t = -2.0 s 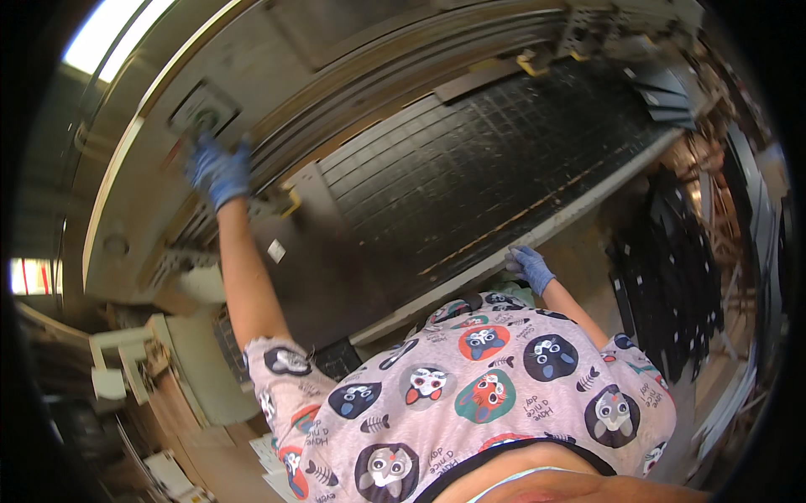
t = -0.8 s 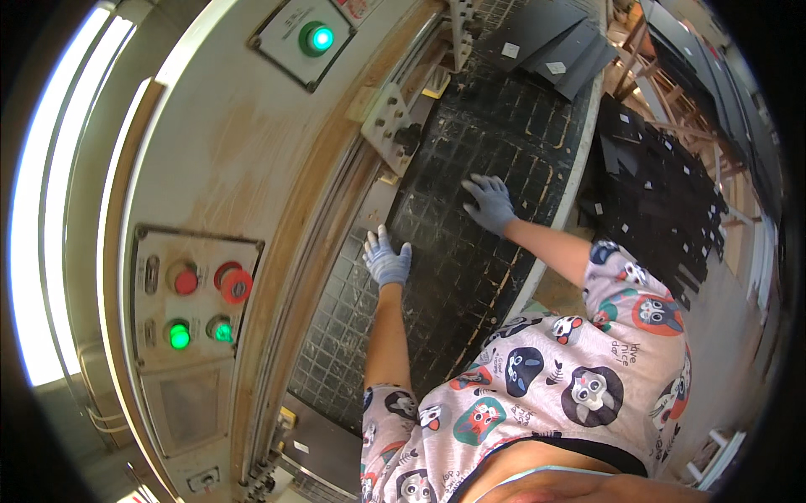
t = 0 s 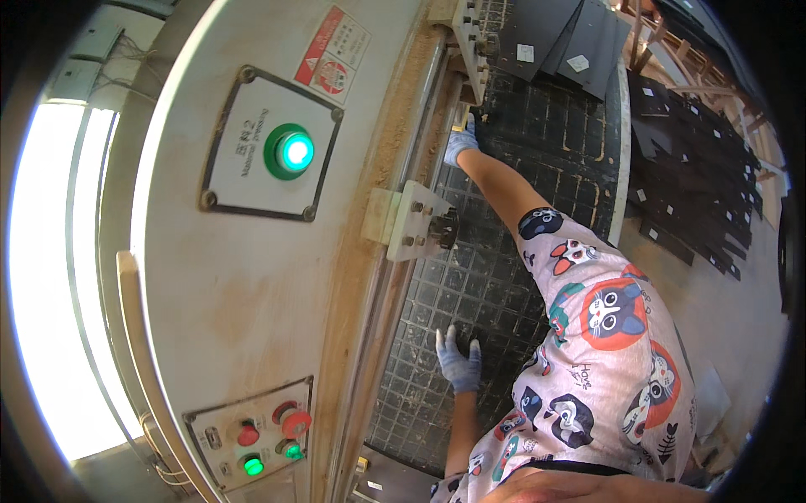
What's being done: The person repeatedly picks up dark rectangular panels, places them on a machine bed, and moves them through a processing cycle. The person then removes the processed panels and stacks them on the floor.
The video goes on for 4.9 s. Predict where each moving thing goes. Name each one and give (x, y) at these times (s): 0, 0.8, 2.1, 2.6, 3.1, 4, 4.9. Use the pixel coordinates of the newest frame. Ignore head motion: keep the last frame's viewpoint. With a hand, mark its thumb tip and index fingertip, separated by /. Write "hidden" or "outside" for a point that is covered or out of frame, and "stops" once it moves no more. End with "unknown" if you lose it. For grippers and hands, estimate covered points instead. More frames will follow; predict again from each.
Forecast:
left hand: (476, 340)/(451, 325) (504, 383)/(482, 376) (519, 411)/(502, 413) (529, 410)/(513, 408) (534, 400)/(519, 398) (550, 406)/(541, 413) (528, 472)/(520, 477)
right hand: (429, 145)/(437, 120) (423, 195)/(418, 185) (506, 364)/(503, 361) (536, 366)/(534, 361) (543, 364)/(539, 360) (516, 343)/(501, 337) (426, 441)/(423, 443)

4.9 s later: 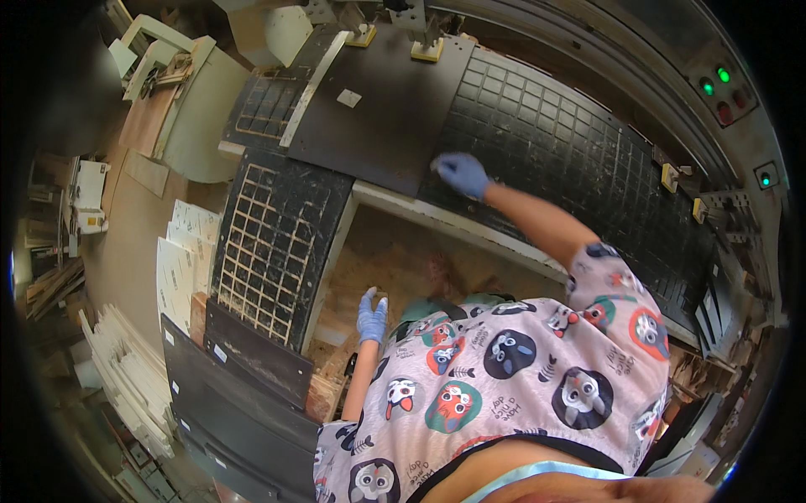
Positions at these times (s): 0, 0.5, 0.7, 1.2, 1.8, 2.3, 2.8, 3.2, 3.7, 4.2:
large dark rectangular panel: (380, 108) (380, 108) (380, 105) (392, 120) (438, 171) (413, 98) (426, 82) (443, 91) stops
small white label sticker: (349, 98) (349, 98) (350, 95) (358, 113) (377, 187) (353, 113) (369, 91) stops
left hand: (384, 299)/(372, 288) (417, 206)/(399, 179) (421, 198)/(401, 173) (422, 224)/(406, 203) (426, 262)/(441, 224) (418, 168)/(427, 130) (453, 99)/(459, 62) outside (484, 237)/(499, 209) (520, 260)/(530, 218)
right hand: (441, 171)/(432, 164) (542, 266)/(560, 244) (540, 272)/(564, 249) (539, 274)/(564, 248) (501, 234)/(527, 213) (491, 213)/(508, 190) (512, 256)/(537, 225) (510, 254)/(533, 222) (511, 255)/(526, 236) (532, 360)/(540, 353)

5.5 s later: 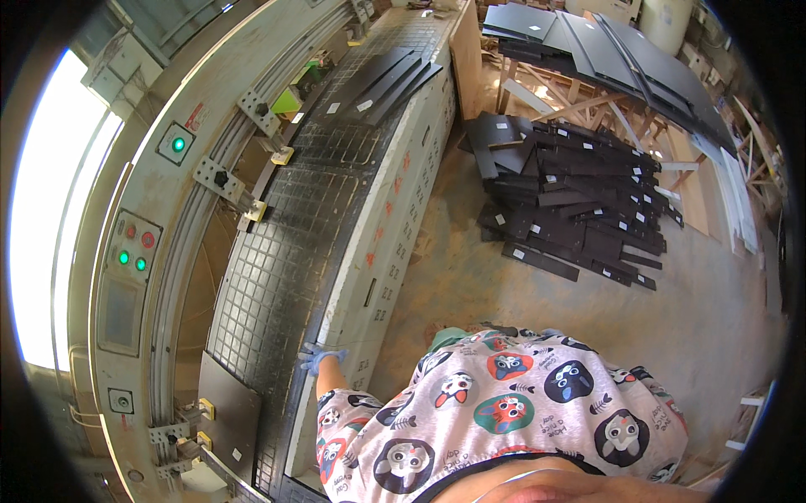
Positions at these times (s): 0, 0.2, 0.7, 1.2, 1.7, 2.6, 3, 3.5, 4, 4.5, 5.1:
narrow dark strip with label: (268, 170) (268, 170) (268, 170) (268, 170) (268, 170) (268, 170) (268, 170) (268, 170) (268, 170) (268, 170) (279, 182)

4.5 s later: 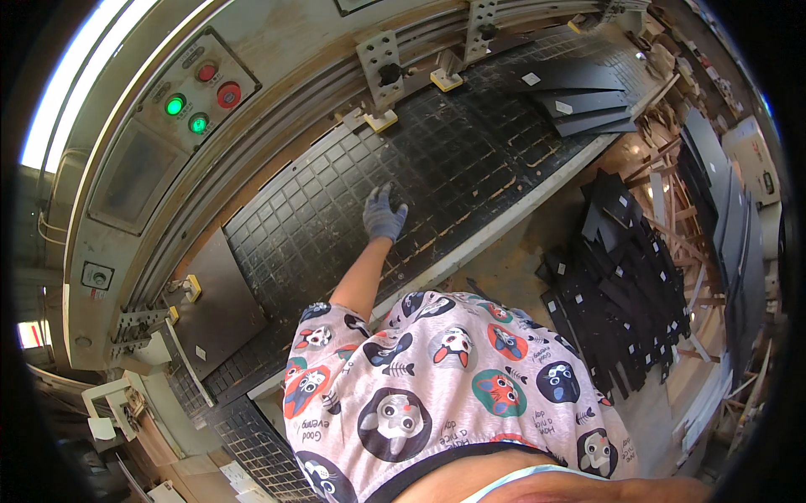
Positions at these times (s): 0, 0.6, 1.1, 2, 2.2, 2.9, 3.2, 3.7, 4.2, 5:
narrow dark strip with label: (422, 83) (425, 97) (499, 159) (589, 356) (618, 360) hidden hidden hidden hidden hidden
narrow dark strip with label: (586, 102) (586, 102) (586, 102) (586, 102) (586, 102) (561, 108) (563, 119) (478, 197) (467, 127) (475, 103)
left hand: (404, 207)/(387, 187) (381, 145)/(362, 134) (468, 289)/(476, 262) (496, 236)/(502, 223) (516, 215)/(521, 194) (500, 123)/(477, 114) (519, 163)/(508, 126) (465, 281)/(436, 253) (418, 302)/(397, 290) (419, 306)/(409, 306)
right hand: (509, 315)/(510, 312) (507, 343)/(508, 343) (506, 268)/(512, 270) (565, 378)/(552, 382) (612, 361)/(598, 364) (599, 292)/(600, 289) (578, 275)/(579, 271) (493, 218)/(500, 205) (479, 177)/(491, 149) (489, 51)/(502, 26)

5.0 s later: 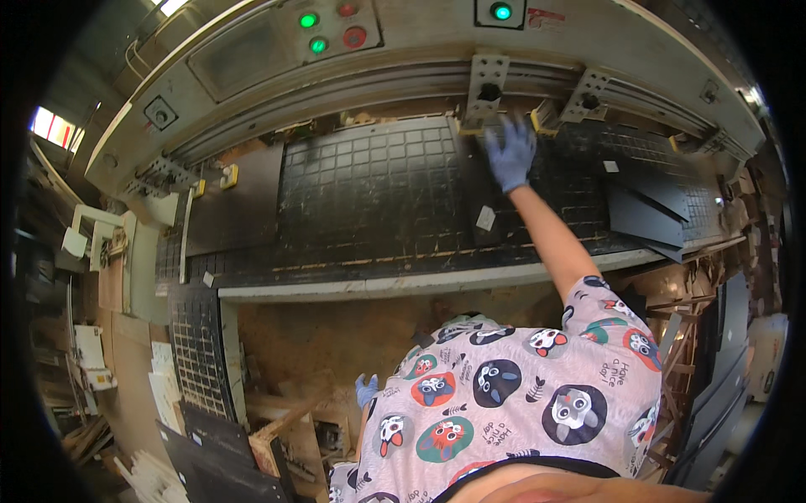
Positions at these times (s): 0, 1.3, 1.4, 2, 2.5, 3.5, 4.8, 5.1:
small white label sticker: (208, 279) (208, 279) (208, 279) (155, 293) (162, 284) (168, 279) (255, 206) (255, 206)
left hand: (379, 375)/(369, 374) (337, 418)/(332, 419) (331, 426)/(328, 427) (353, 456)/(352, 458) (282, 415)/(279, 417) (316, 442)/(314, 443) (270, 393)/(267, 394) (268, 391)/(264, 390)
right hand: (495, 142)/(509, 124) (302, 301)/(292, 287) (284, 304)/(274, 291) (211, 292)/(198, 285) (200, 279)/(195, 274) (188, 286)/(192, 284) (281, 246)/(280, 231) (291, 252)/(289, 232)

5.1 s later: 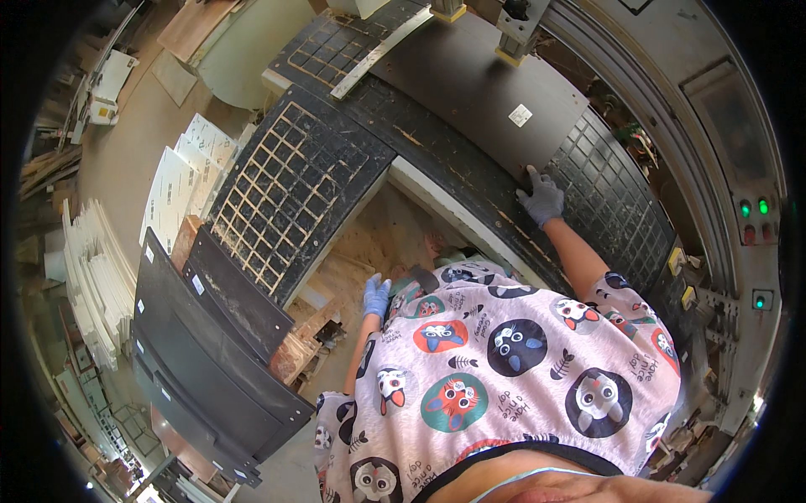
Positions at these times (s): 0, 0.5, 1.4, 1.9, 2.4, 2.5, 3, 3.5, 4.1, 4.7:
large dark rectangular panel: (479, 91) (470, 153) (428, 120) (438, 101) (456, 87) (454, 84) (469, 92) stops
narrow dark strip with label: hidden (658, 303) (658, 303) (658, 303) (658, 303) (658, 303) (658, 303) (658, 303) (641, 297) (598, 298)
small white label sticker: (520, 116) (475, 188) (390, 142) (397, 113) (419, 96) (416, 95) (438, 100) stops
left hand: (389, 280)/(379, 272) (386, 272)/(381, 261) (360, 192)/(349, 175) (431, 218)/(429, 164) (446, 196)/(441, 138) (447, 185)/(444, 136) (603, 15)/outside (525, 227)/(548, 206) (466, 240)/(479, 216) (501, 269)/(516, 240)
right hand: (521, 192)/(532, 170) (439, 255)/(445, 234) (458, 222)/(465, 211) (503, 236)/(505, 226) (531, 242)/(532, 236) (528, 245)/(530, 239) (520, 279)/(523, 275) (536, 322)/(542, 320) (598, 317)/(613, 328) (541, 292)/(561, 281)

